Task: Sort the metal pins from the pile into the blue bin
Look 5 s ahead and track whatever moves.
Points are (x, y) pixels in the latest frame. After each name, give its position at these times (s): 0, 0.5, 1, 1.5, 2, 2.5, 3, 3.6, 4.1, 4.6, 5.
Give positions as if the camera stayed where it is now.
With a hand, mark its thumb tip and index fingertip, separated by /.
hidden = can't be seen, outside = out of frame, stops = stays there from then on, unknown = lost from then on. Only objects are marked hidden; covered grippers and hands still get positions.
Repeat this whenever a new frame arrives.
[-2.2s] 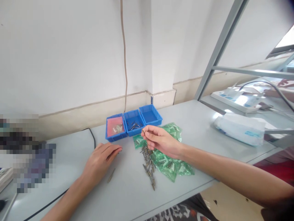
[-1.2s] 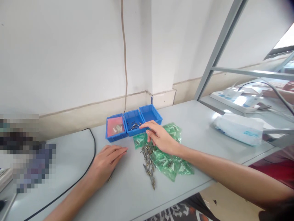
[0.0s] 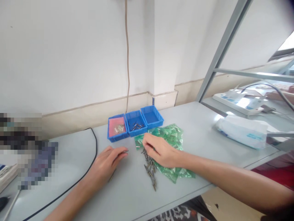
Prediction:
small metal pin: (138, 147) (140, 135) (142, 136) (144, 134) (143, 136) (143, 136) (143, 136) (142, 136) (143, 136) (143, 136) (145, 131)
left hand: (124, 155)/(127, 151) (118, 149)/(122, 145) (114, 145)/(119, 141) (117, 146)/(117, 148) (119, 148)/(120, 149) (119, 149)/(121, 149) (119, 150)/(121, 151) (118, 156)/(123, 151) (120, 154)/(125, 149) stops
right hand: (147, 148)/(149, 151) (144, 136)/(146, 142) (144, 138)/(151, 138) (146, 133)/(144, 135) (145, 136)/(142, 138) (144, 137)/(142, 138) (144, 137)/(142, 139) (144, 136)/(142, 138) (144, 137)/(142, 138) (144, 136)/(141, 139) (145, 131)/(143, 137)

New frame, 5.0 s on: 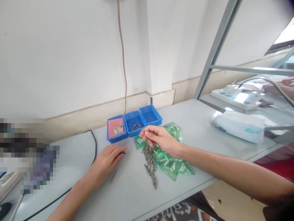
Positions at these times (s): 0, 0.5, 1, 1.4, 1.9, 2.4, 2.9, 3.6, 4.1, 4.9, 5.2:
small metal pin: (143, 131) (143, 132) (141, 134) (140, 136) (139, 136) (139, 136) (140, 136) (141, 133) (142, 131) (143, 138) (142, 136)
left hand: (121, 155)/(126, 151) (119, 154)/(126, 152) (117, 153)/(120, 158) (117, 154)/(121, 158) (119, 154)/(124, 153) (116, 155)/(126, 151) (117, 152)/(126, 147) (117, 143)/(120, 143) (117, 143)/(117, 139) (122, 144)/(120, 138) (124, 145)/(122, 140)

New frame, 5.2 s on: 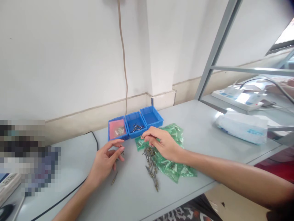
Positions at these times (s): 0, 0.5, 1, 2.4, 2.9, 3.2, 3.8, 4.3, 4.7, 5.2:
small metal pin: hidden (118, 157) (120, 154) (120, 152) (119, 153) (117, 151) (116, 150) (116, 149) (117, 150) (120, 151)
left hand: (125, 147)/(123, 142) (121, 145)/(120, 140) (120, 145)/(121, 140) (121, 146)/(119, 142) (121, 146)/(118, 142) (119, 145)/(116, 142) (117, 144)/(113, 141) (116, 143)/(113, 140) (116, 143)/(114, 140) (120, 146)/(119, 142)
right hand: (146, 137)/(142, 140) (143, 136)/(144, 141) (142, 140)/(144, 140) (145, 135)/(143, 140) (142, 140)/(144, 139) stops

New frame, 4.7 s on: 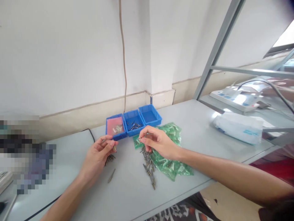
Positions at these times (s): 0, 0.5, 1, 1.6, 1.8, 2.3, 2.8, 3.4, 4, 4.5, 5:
small metal pin: (139, 138) (139, 137) (140, 134) (141, 134) (140, 134) (140, 132) (140, 133) stops
small metal pin: (114, 148) (117, 149) (117, 149) (116, 149) (115, 149) (118, 147) (121, 148) (120, 146) (120, 143) (118, 141) (117, 142)
left hand: (114, 141)/(112, 137) (118, 143)/(116, 139) (119, 145)/(118, 140) (117, 143)/(116, 138) (116, 142)/(115, 138) (117, 143)/(115, 141) (121, 145)/(118, 148) (120, 144)/(116, 150) (118, 144)/(118, 140) (116, 143)/(117, 142) (117, 142)/(116, 147)

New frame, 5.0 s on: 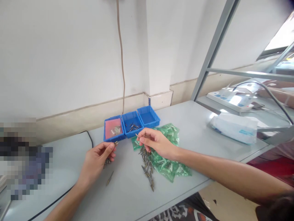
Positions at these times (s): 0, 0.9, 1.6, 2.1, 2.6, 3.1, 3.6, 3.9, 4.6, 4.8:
small metal pin: (137, 136) (137, 135) (139, 129) hidden hidden hidden hidden hidden hidden hidden
small metal pin: (116, 144) (120, 148) (121, 148) (126, 151) (131, 159) (142, 140) (145, 138) stops
small metal pin: hidden hidden hidden hidden hidden hidden hidden (113, 148) (117, 153) (120, 153)
left hand: (115, 144)/(115, 148) (118, 148)/(115, 155) (119, 149)/(118, 154) (121, 152)/(122, 155) (127, 158)/(126, 162) (121, 156)/(120, 158) (110, 148)/(108, 151) (108, 149)/(110, 151) (113, 152)/(113, 155) (117, 154)/(117, 155)
right hand: (139, 139)/(140, 141) (140, 136)/(141, 137) (141, 131)/(143, 132) (143, 131)/(136, 125) (135, 159)/(135, 160) (145, 142)/(147, 145) (145, 137)/(148, 141) (144, 135)/(146, 139) stops

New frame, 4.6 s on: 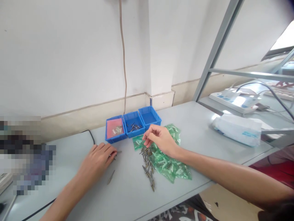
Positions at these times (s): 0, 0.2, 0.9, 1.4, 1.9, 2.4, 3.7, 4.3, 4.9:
small metal pin: (147, 136) (147, 136) (147, 135) (147, 136) (149, 131) (151, 129) (148, 132) stops
small metal pin: (119, 152) (121, 153) (119, 149) (120, 150) (121, 149) (121, 150) (126, 149) (125, 146) (125, 150)
left hand: (114, 152)/(114, 154) (118, 154)/(118, 155) (117, 150)/(117, 152) (116, 151)/(117, 153) (117, 150)/(118, 151) (118, 151)/(117, 152) (123, 152)/(123, 152) (121, 151)/(124, 149) (116, 153)/(122, 153)
right hand: (145, 134)/(147, 138) (145, 134)/(147, 138) (146, 133)/(149, 137) (145, 134)/(149, 137) (149, 129)/(151, 133) (145, 129)/(144, 131) (143, 133)/(142, 135) stops

